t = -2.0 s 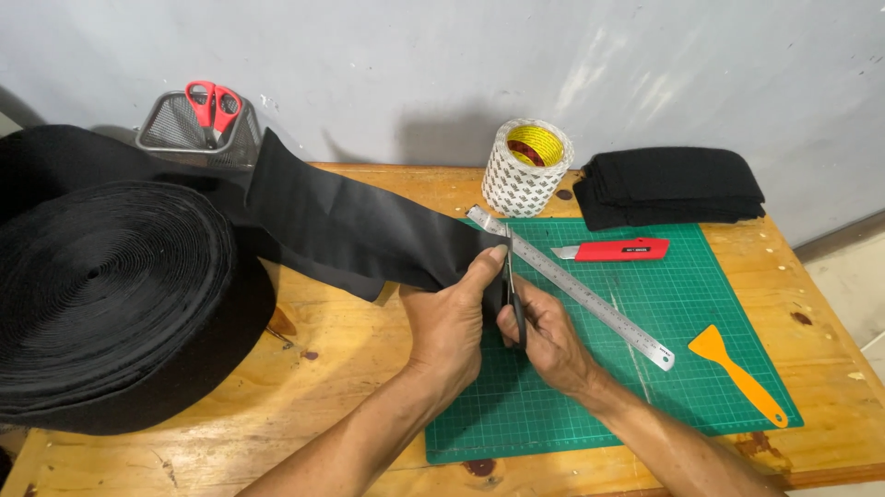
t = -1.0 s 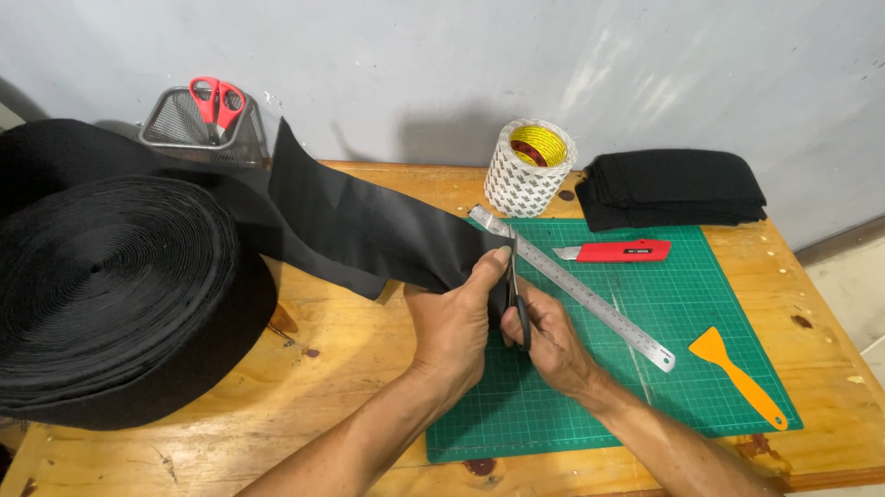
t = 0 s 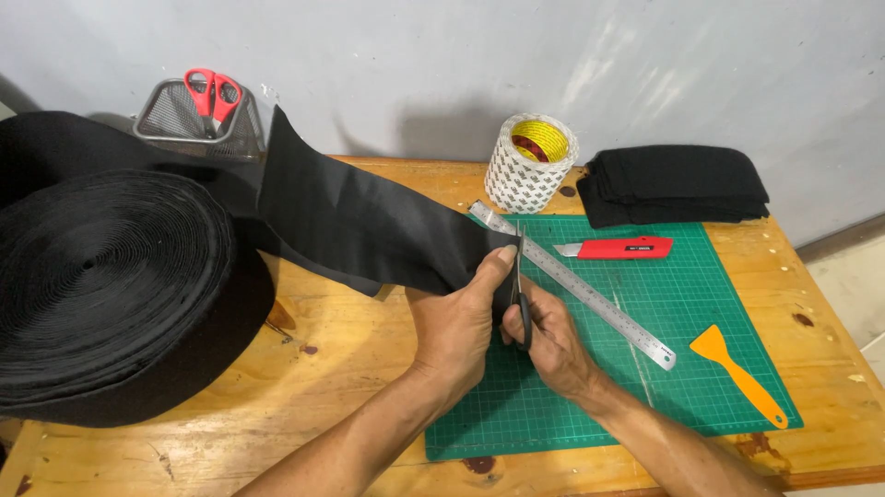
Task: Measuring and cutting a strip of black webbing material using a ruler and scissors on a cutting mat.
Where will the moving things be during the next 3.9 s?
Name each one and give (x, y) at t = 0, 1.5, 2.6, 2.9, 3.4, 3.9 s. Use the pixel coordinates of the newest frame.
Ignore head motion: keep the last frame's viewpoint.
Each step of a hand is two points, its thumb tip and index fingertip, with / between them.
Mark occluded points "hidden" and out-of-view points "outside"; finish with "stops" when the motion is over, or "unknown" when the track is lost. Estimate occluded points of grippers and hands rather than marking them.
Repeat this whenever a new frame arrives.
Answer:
cut strip of black webbing: (383, 224) (393, 204) (408, 187) (412, 184) (424, 181) (431, 178)

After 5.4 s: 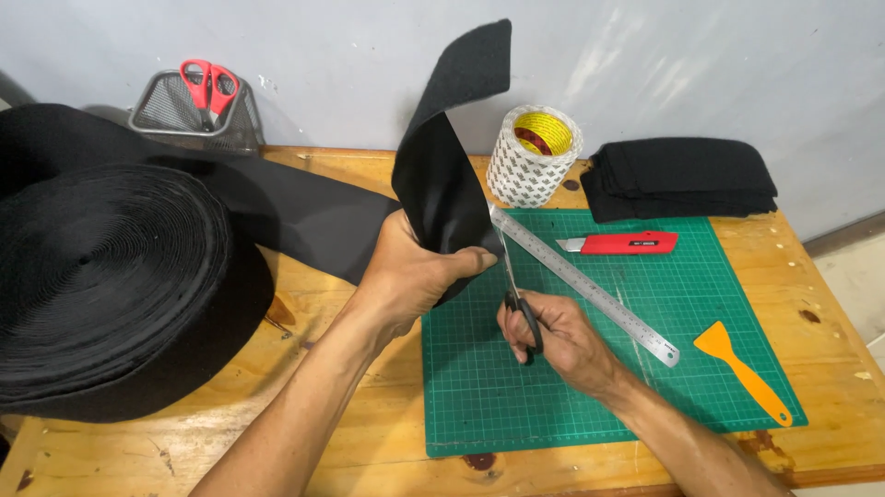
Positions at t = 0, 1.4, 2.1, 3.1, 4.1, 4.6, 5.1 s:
cut strip of black webbing: (440, 166) (489, 217) (496, 219) (520, 213) (518, 244) stops
black-handled scissors: (517, 300) (641, 225) (655, 217) (676, 209) (691, 211) (675, 208) (679, 203)
left hand: (490, 256)/(470, 245) (457, 192)/(423, 194) (454, 201)/(427, 207) (447, 207)/(443, 201) (397, 176)/(468, 195) (465, 236)/(463, 212) (461, 233)/(454, 207)
right hand: (506, 310)/(509, 347) (594, 240)/(629, 222) (609, 232)/(637, 215) (632, 222)/(658, 207) (629, 224)/(679, 201) (618, 230)/(685, 197) (622, 222)/(672, 204)

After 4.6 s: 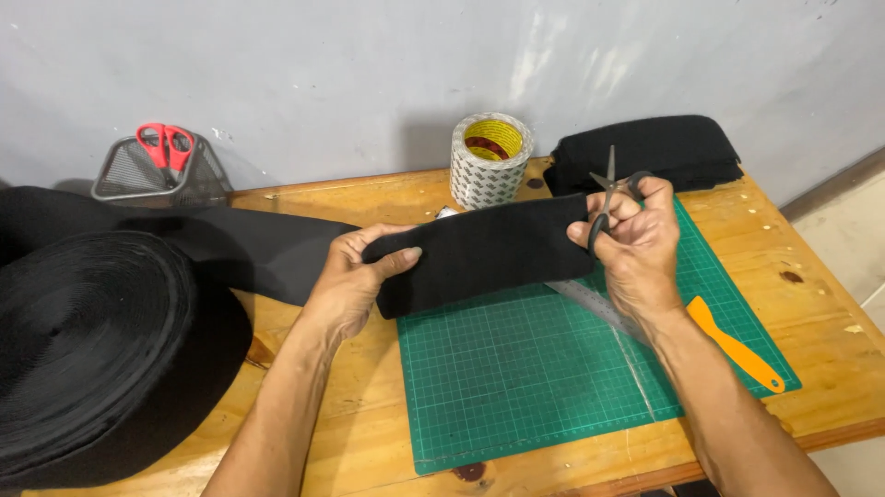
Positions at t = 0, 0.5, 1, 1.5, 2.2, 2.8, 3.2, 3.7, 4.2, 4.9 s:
cut strip of black webbing: (480, 254) (476, 252) (482, 244) (486, 250) (484, 255) (479, 250) (483, 268) (499, 263) (509, 251) (522, 257)
black-handled scissors: (613, 196) (617, 191) (620, 188) (606, 195) (606, 193) (712, 256) (693, 254) (674, 256) stops
left hand: (422, 252)/(418, 229) (419, 250)/(409, 226) (407, 244)/(399, 216) (412, 248)/(409, 228) (409, 246)/(410, 233) (402, 248)/(401, 241) (415, 258)/(413, 252) (428, 258)/(423, 251) (440, 257)/(435, 248) (432, 269)/(426, 257)
right hand: (571, 224)/(630, 183) (574, 216)/(620, 190) (584, 210)/(624, 188) (574, 222)/(618, 184) (577, 224)/(613, 187) (687, 290)/(746, 262) (681, 290)/(715, 234) (629, 245)/(626, 224) (556, 248)/(566, 233) (598, 230)/(591, 226)

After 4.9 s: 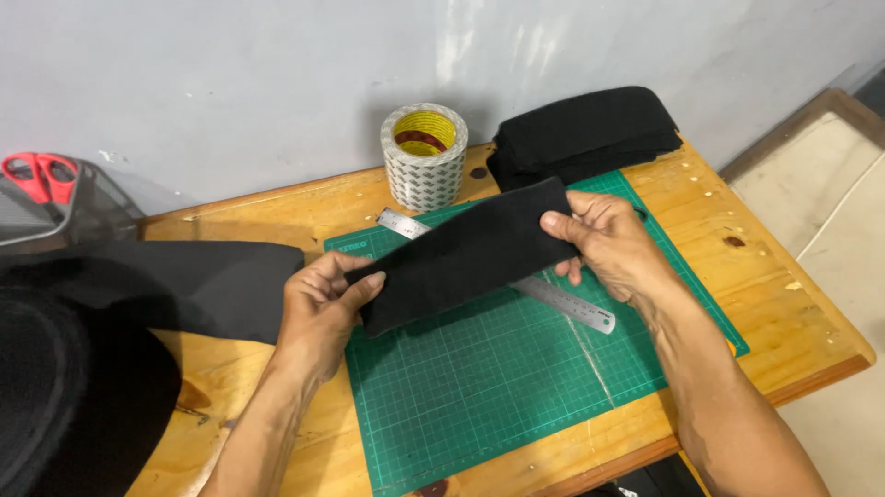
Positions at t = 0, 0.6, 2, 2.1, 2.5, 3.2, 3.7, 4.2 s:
cut strip of black webbing: (466, 255) (469, 253) (454, 273) (453, 274) (452, 277) (527, 225) (610, 144) (588, 116)
left hand: (373, 279)/(366, 266) (393, 281)/(384, 276) (394, 294)/(375, 283) (393, 295)/(374, 282) (395, 292)/(386, 285) (454, 237)/(442, 227) (552, 153)/(516, 144) (544, 123)/(517, 105)
right hand: (540, 219)/(533, 216) (588, 199)/(577, 194) (602, 126)/(599, 123) (592, 143)/(594, 125) (540, 221)/(535, 242) (626, 182)/(581, 202) (685, 119)/(716, 98) (650, 101)/(646, 103)

